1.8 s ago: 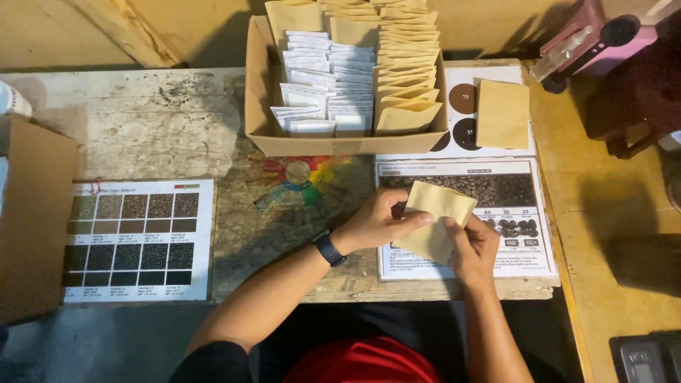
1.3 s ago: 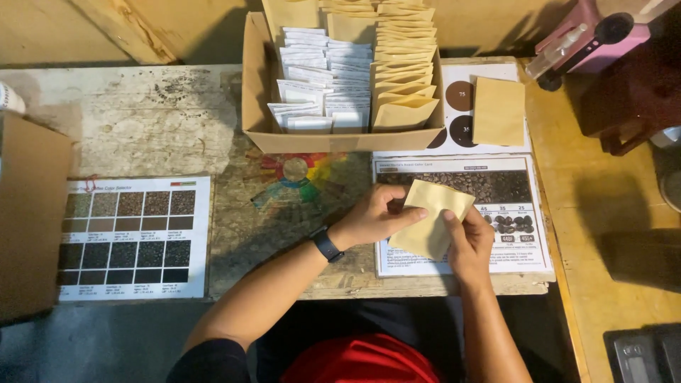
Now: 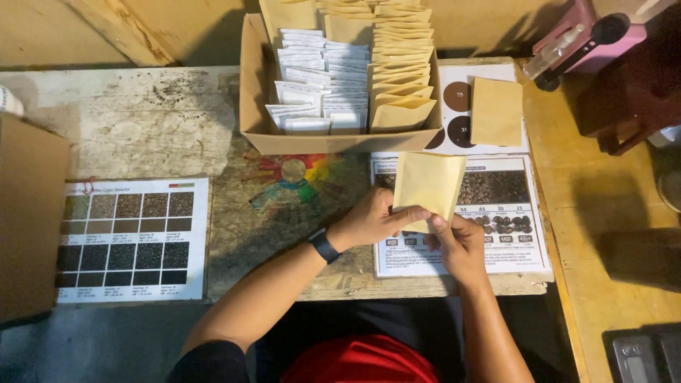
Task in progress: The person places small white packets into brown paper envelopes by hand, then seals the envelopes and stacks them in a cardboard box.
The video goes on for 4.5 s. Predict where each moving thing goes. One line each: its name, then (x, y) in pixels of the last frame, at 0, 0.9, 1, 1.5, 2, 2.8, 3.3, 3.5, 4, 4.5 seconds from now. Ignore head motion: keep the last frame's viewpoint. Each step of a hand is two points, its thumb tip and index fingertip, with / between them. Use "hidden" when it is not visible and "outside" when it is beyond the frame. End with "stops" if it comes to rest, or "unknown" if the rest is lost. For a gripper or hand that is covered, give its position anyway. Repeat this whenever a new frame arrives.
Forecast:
brown paper envelope: (428, 193) (430, 223) (427, 222) (430, 222) (435, 201) (447, 212) (438, 210) (438, 201) (347, 6) (287, 20)
left hand: (426, 215)/(398, 233) (424, 211)/(399, 229) (421, 211)/(396, 229) (420, 203)/(397, 220) (419, 216)/(404, 221) (393, 193)/(392, 193) (298, 42)/(302, 31) (287, 45)/(298, 45) (288, 70)/(294, 76) (288, 72)/(292, 80)
right hand: (433, 215)/(425, 236) (445, 218)/(439, 235) (451, 217)/(443, 236) (450, 212)/(446, 224) (430, 217)/(435, 212) (441, 218)/(448, 224) (439, 222)/(433, 223) (449, 215)/(441, 219) (382, 23)/(392, 30) (321, 8)/(313, 9)

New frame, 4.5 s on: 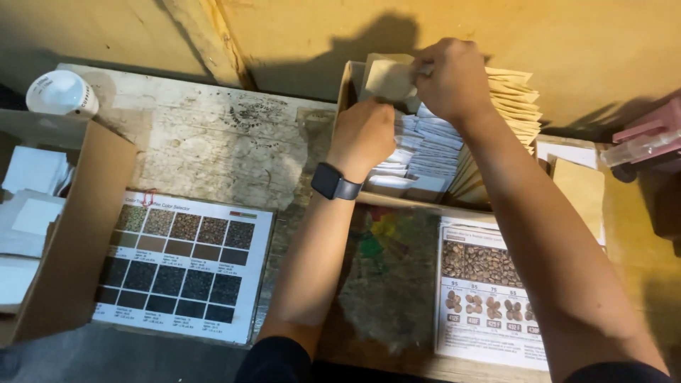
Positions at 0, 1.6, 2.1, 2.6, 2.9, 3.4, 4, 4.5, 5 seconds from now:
left hand: (380, 129)/(381, 138) (396, 122)/(391, 92) (415, 113)/(396, 97) (400, 118)/(395, 100) (400, 120)/(402, 110) (397, 116)/(412, 124) (385, 106)/(392, 119) (397, 111)/(398, 110) (395, 102)/(396, 104)
right hand: (427, 75)/(417, 73) (482, 348)/(490, 344) unknown

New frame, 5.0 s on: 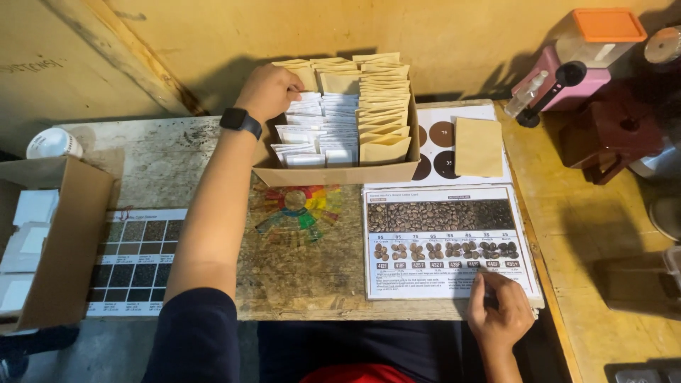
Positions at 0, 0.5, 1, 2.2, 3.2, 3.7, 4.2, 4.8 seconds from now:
small white packet: hidden (305, 93) (294, 71) (408, 210) (416, 225) (410, 218) (396, 220) (414, 218)
left hand: (298, 91)/(301, 92) (296, 90)/(299, 98) (276, 55)/(282, 56) (405, 210)/(406, 198) (410, 216)/(414, 211) (407, 213)/(409, 205) stops
right hand: (482, 273)/(484, 276) (482, 272)/(483, 273) (483, 269)/(484, 273) (429, 216)/(429, 212) (429, 221)/(429, 216) (410, 229)/(414, 216) (414, 226)/(416, 222) (423, 219)/(427, 214)

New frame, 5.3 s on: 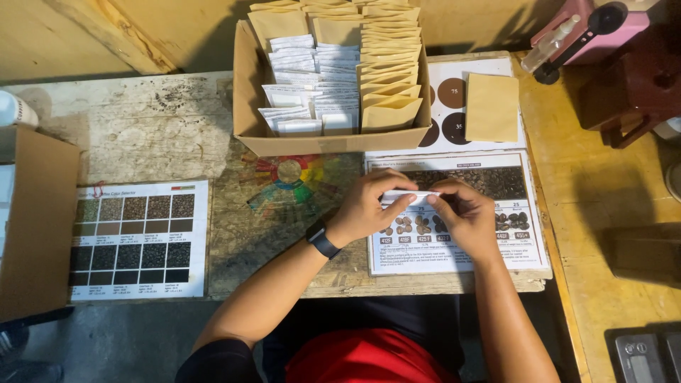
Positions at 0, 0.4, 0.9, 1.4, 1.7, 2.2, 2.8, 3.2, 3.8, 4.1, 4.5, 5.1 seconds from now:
small white packet: (411, 198) (414, 190) (418, 178) (431, 181) (427, 196) (421, 194) (416, 196) (413, 191) (413, 186) (419, 186) (420, 190) (421, 194)
left hand: (412, 194)/(416, 188) (413, 191)/(413, 184) (412, 190)/(407, 190) (417, 205)/(411, 190) (413, 193)/(409, 181) (410, 191)/(412, 185) (405, 191)/(408, 185) (400, 182)/(399, 175) (415, 203)/(414, 189) (413, 185)/(413, 196) (413, 193)/(412, 186) (409, 191)/(414, 187)
right hand: (426, 199)/(428, 194) (423, 198)/(427, 193) (439, 191)/(441, 184) (430, 198)/(432, 195) (435, 199)/(437, 193) (430, 195)/(435, 190) (432, 195)/(436, 190) (421, 203)/(430, 187) (429, 199)/(437, 187) (439, 193)/(445, 186) (441, 193)/(445, 187) (429, 196)/(432, 190)

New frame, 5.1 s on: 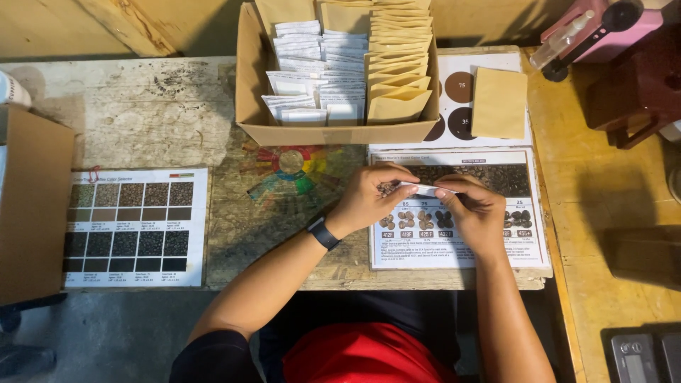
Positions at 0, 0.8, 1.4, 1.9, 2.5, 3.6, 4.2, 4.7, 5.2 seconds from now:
small white packet: (428, 189) (428, 178) (473, 194) stops
brown paper envelope: (499, 103) (499, 103) (499, 103) (500, 101) (512, 106) (428, 204) (427, 206) stops
left hand: (415, 186)/(421, 181) (410, 185)/(403, 161) (409, 193)/(410, 169) (409, 193)/(413, 170) (408, 192)/(413, 170) (419, 204)/(420, 191) (423, 213)/(422, 204) (420, 212)/(419, 204) (416, 209)/(415, 205)
right hand: (434, 191)/(437, 185) (439, 189)/(454, 168) (511, 183)/(519, 180) (499, 136)/(492, 124) (511, 135)/(504, 139) (457, 209)/(479, 195) (469, 206)/(469, 216) (473, 200)/(473, 210) (466, 204)/(465, 208)

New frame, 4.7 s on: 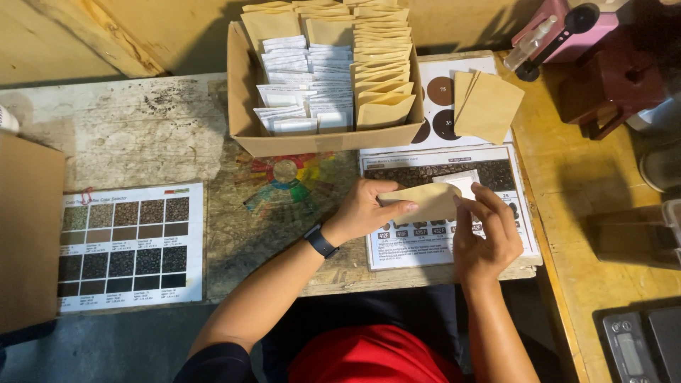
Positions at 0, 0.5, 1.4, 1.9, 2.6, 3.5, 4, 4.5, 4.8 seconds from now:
brown paper envelope: (419, 201) (423, 203) (423, 206) (422, 206) (434, 198) (406, 198) (388, 197) stops
left hand: (413, 209)/(411, 202) (409, 207)/(408, 203) (409, 205)/(410, 198) (412, 206)/(413, 200) (411, 193)/(410, 174) (369, 177)/(395, 145) (388, 178)/(410, 157) (386, 181)/(405, 152) (388, 184)/(408, 155)
right hand: (462, 193)/(463, 202) (456, 198)/(455, 202) (453, 207)/(460, 202) (464, 205)/(461, 207) (459, 216)/(461, 209) (422, 236)/(416, 249) (402, 241)/(398, 244) (391, 249)/(394, 246) (394, 247)/(395, 249)

